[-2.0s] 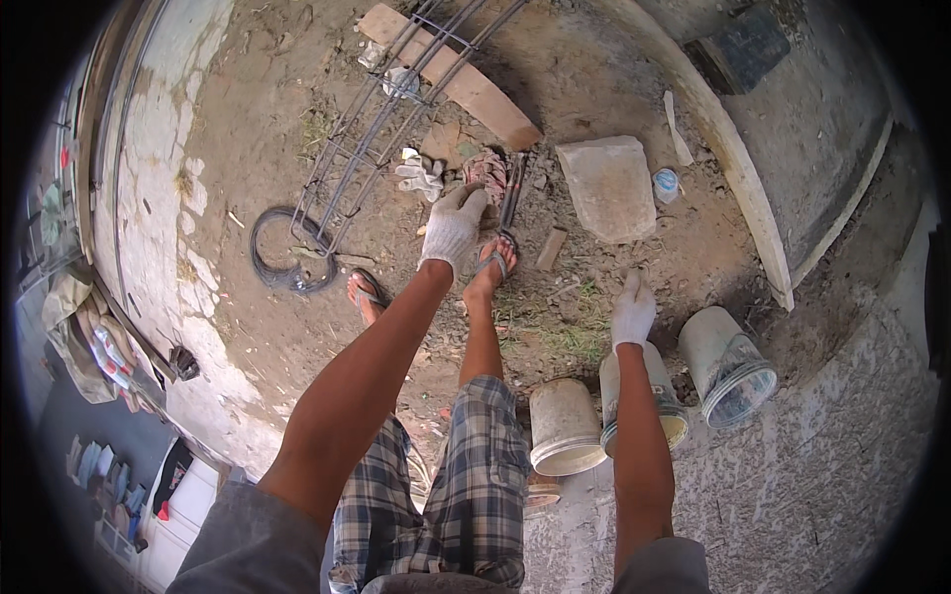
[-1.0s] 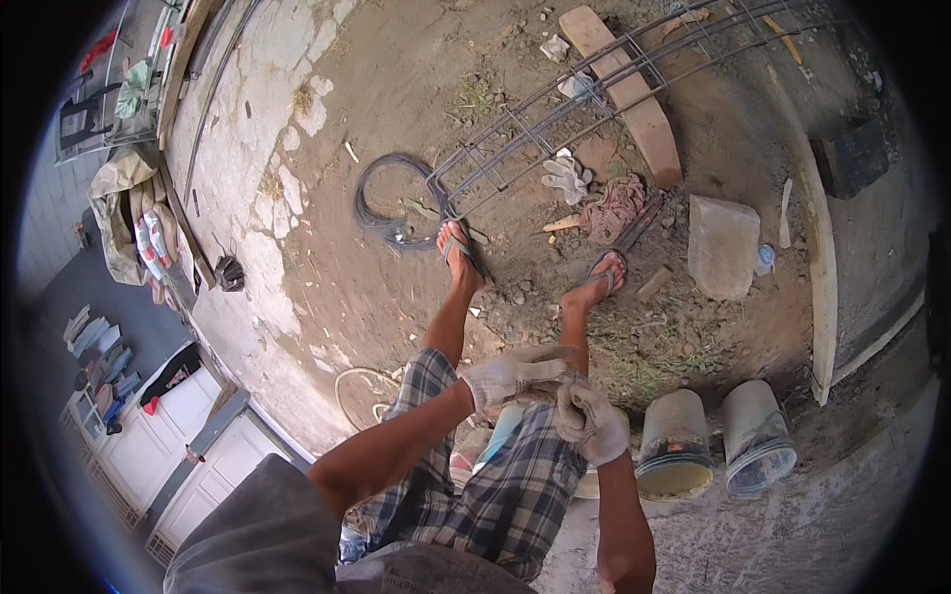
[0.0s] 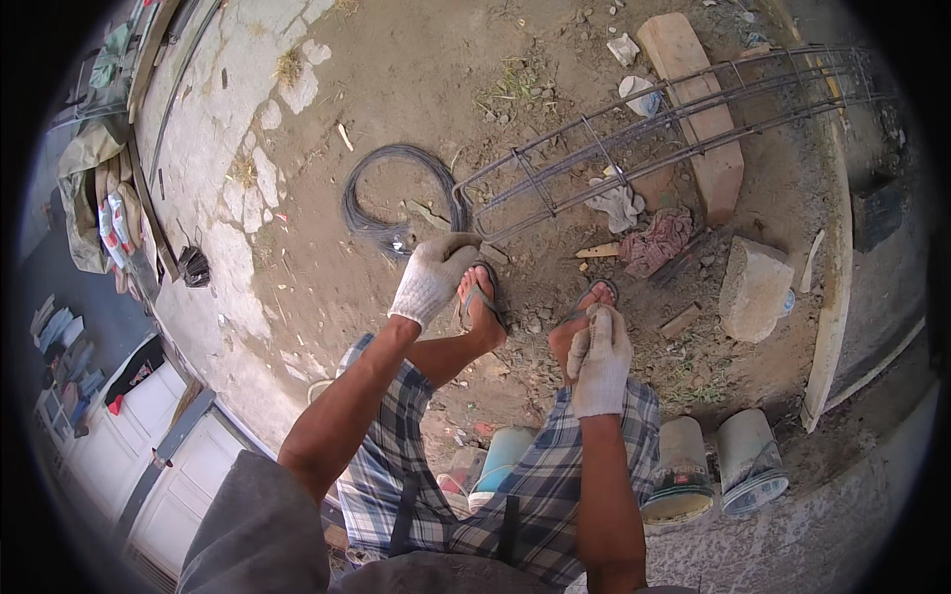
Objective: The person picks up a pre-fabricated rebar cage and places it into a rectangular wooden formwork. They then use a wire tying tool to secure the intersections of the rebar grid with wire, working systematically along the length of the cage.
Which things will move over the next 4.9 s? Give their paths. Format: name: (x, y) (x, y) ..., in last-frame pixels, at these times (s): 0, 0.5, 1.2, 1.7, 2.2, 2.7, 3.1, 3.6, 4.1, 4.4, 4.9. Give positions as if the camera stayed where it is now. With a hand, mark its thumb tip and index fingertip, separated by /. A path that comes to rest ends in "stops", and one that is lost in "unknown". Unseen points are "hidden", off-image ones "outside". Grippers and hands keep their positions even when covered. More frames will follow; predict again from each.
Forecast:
long steel rebar cage: (676, 116) (680, 113) (688, 104) (688, 107) (679, 104) (675, 111) (674, 115) (721, 99) (699, 115) (674, 117) (675, 116)
short piece of tie wire: hidden hidden (658, 239) (649, 227) (627, 221) (608, 217) (613, 221) (596, 207) (580, 197) (570, 210) (578, 211)
left hand: (473, 253)/(474, 243) (515, 191)/(517, 178) (498, 198)/(510, 178) (530, 179)/(536, 176) (535, 176)/(537, 178) (531, 187)/(537, 179) (528, 182)/(535, 178) (524, 181)/(526, 186) (531, 175)/(538, 184) (525, 157)/(539, 172) (537, 173)/(542, 181)
right hand: (602, 319)/(586, 316) (689, 257)/(665, 245) (665, 263)/(652, 241) (654, 244)/(649, 227) (627, 240)/(627, 219) (612, 237)/(614, 215) (617, 242)/(618, 220) (600, 229)/(600, 213) (587, 217)/(589, 205) (580, 227)/(582, 211) (586, 231)/(590, 214)

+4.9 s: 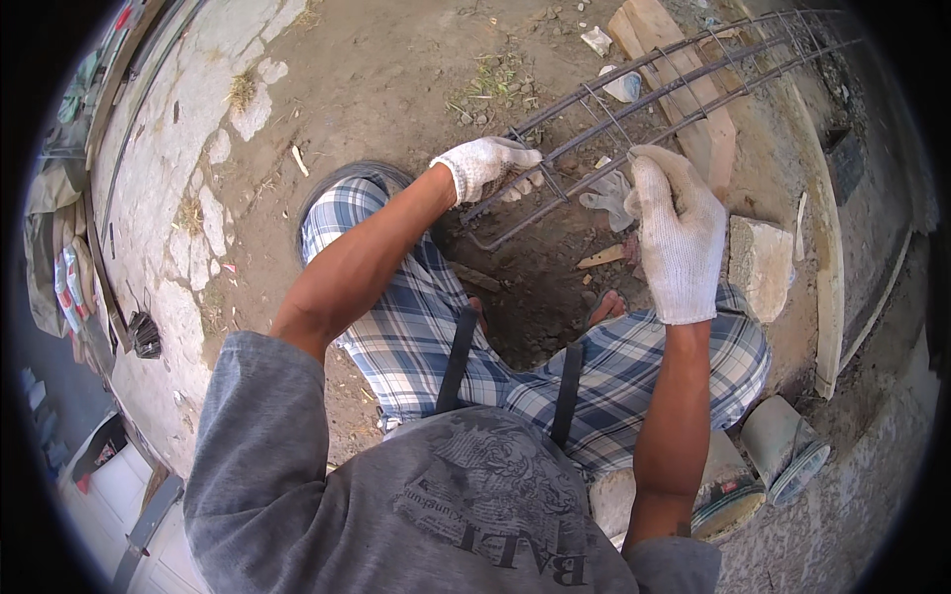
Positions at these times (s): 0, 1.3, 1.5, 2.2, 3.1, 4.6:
long steel rebar cage: (666, 89) (683, 80) (678, 81) (673, 83) (669, 82) (688, 82)
short piece of tie wire: (629, 150) (583, 132) (535, 129) (535, 160) (541, 164) (536, 188)
right hand: (646, 169)/(640, 156) (591, 138)/(599, 135) (551, 133)/(560, 129) (544, 155)/(549, 153) (550, 170)/(564, 169) (522, 218)/(527, 222)

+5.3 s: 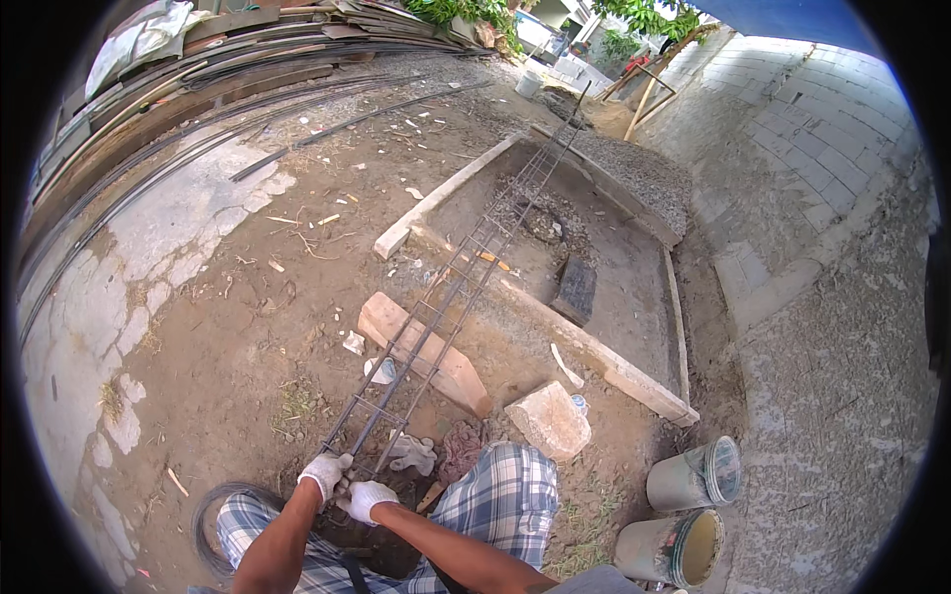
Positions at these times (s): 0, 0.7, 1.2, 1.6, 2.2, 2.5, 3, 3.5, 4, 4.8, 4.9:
long steel rebar cage: (431, 327) (432, 324) (426, 324) (418, 342) (406, 355) (405, 356) (405, 357) (410, 356) (426, 338) (425, 329) (416, 334)
right hand: (339, 502)/(353, 499) (325, 451)/(328, 447) (319, 454)/(321, 450) (334, 462)/(346, 458) (366, 454)/(360, 452) (370, 455)/(363, 450) (363, 461)/(366, 453) (391, 459)/(386, 435) (546, 449)/(544, 448) (474, 472)/(489, 462) (469, 474)/(477, 470)

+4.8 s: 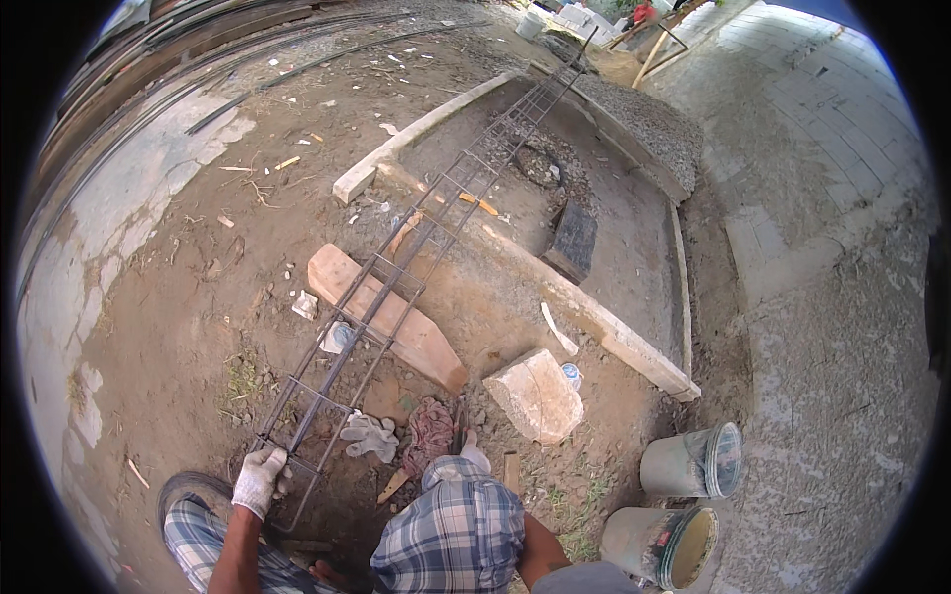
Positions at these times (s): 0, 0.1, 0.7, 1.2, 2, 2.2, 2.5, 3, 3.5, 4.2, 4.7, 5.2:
long steel rebar cage: (386, 290) (376, 296) (396, 291) (396, 307) (399, 299) (401, 299) (402, 299) (400, 300) (400, 302) (397, 305) (397, 297) (397, 297)
long-handled tying pincers: (461, 420) (473, 414) (553, 369) (335, 436) (310, 435) (309, 438) (313, 439) (314, 447) (309, 459) (313, 454) (320, 456) (322, 454)
left hand: (282, 451)/(286, 468) (282, 454)/(286, 470) (294, 447)/(300, 458) (277, 424)/(307, 456) (298, 431)/(309, 455) (302, 434)/(314, 456) (303, 434)/(315, 451) (300, 436)/(313, 445) (301, 437)/(311, 439) (277, 431)/(300, 437) (230, 418)/(246, 415) (198, 406)/(211, 404)
right hand: (450, 457)/(468, 444) (447, 456)/(456, 450) (524, 391)/(524, 380) (392, 444)/(362, 415) (338, 441)/(308, 404) (340, 447)/(309, 409) (340, 444)/(316, 413) (330, 452)/(336, 435) (344, 473)/(315, 434) (337, 463)/(338, 434) (343, 480)/(346, 442) (330, 457)/(341, 451)

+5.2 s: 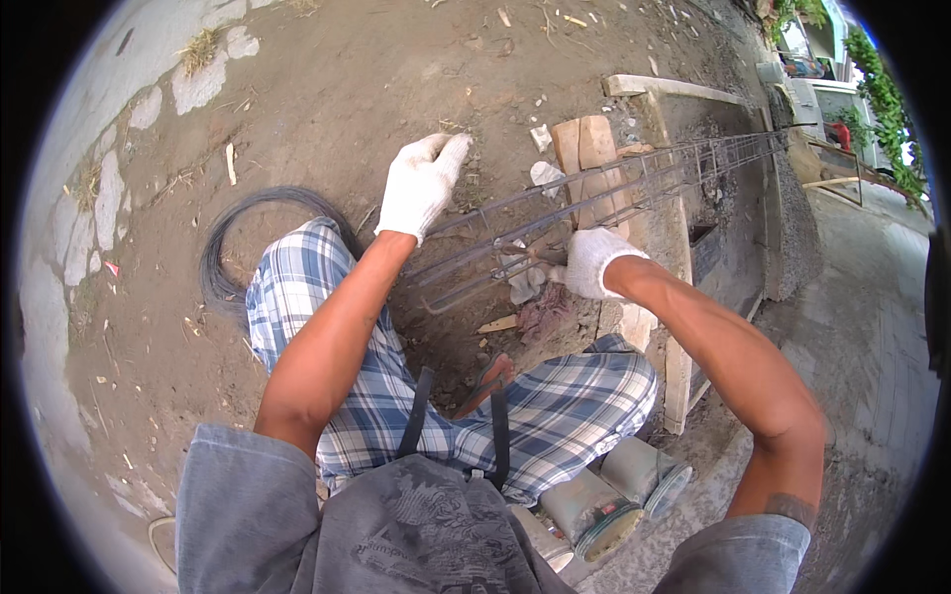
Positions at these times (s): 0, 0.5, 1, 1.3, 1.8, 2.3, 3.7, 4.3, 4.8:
long-handled tying pincers: (553, 267) (531, 255) (512, 255) (523, 247) (527, 248) (538, 256) (534, 252) (525, 255) (538, 269)
left hand: (464, 145)/(458, 151) (504, 233)/(524, 259) (498, 222)/(528, 228) (499, 225)/(531, 231) (503, 237)/(538, 251) (496, 230)/(531, 253) (499, 232)/(526, 251) (490, 239)/(518, 250) (513, 241)/(528, 252)
right hand: (554, 274)/(570, 276) (551, 307)/(555, 279) (538, 270)/(535, 245) (546, 255)/(548, 237) (553, 250)/(557, 230) (547, 274)/(570, 275) (552, 272)/(550, 264) (549, 284)/(554, 251) (541, 292)/(554, 293)

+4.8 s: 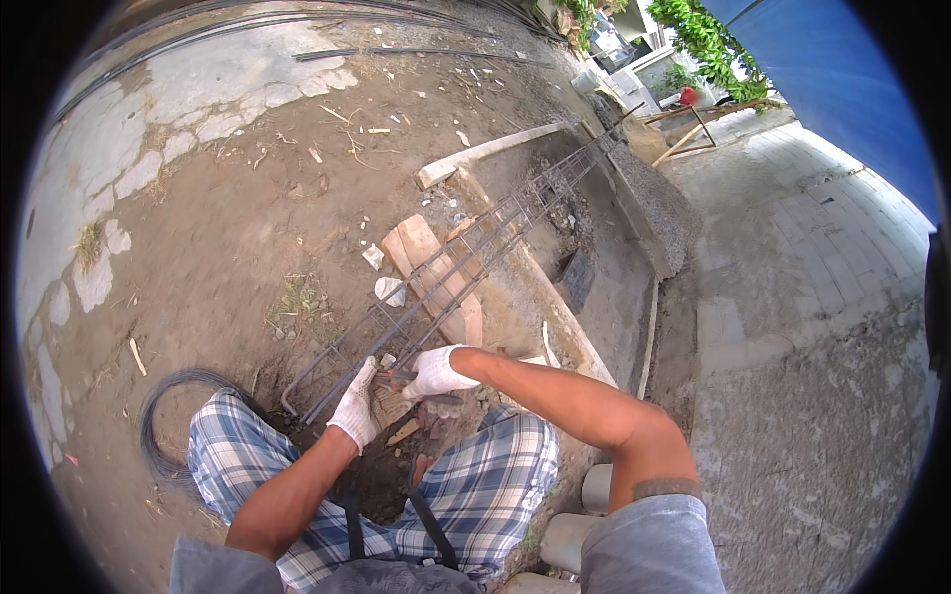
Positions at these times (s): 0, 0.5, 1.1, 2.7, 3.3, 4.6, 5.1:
long steel rebar cage: (446, 278) (446, 278) (446, 278) (446, 278) (446, 278) (464, 255) (473, 253)
long-handled tying pincers: (401, 377) (421, 423) (502, 371) (540, 380) stops
left hand: (372, 362)/(389, 366) (409, 400)/(406, 405) (305, 316)/(313, 307) (439, 341)/(438, 340) (371, 296)/(356, 299) (358, 337)/(350, 341) (367, 331)/(358, 336)
right hand: (408, 397)/(424, 392) (424, 438)/(423, 414) (509, 388)/(503, 365) (457, 343)/(454, 341) (446, 286)/(438, 286) (429, 271)/(417, 259) (507, 331)/(501, 313)

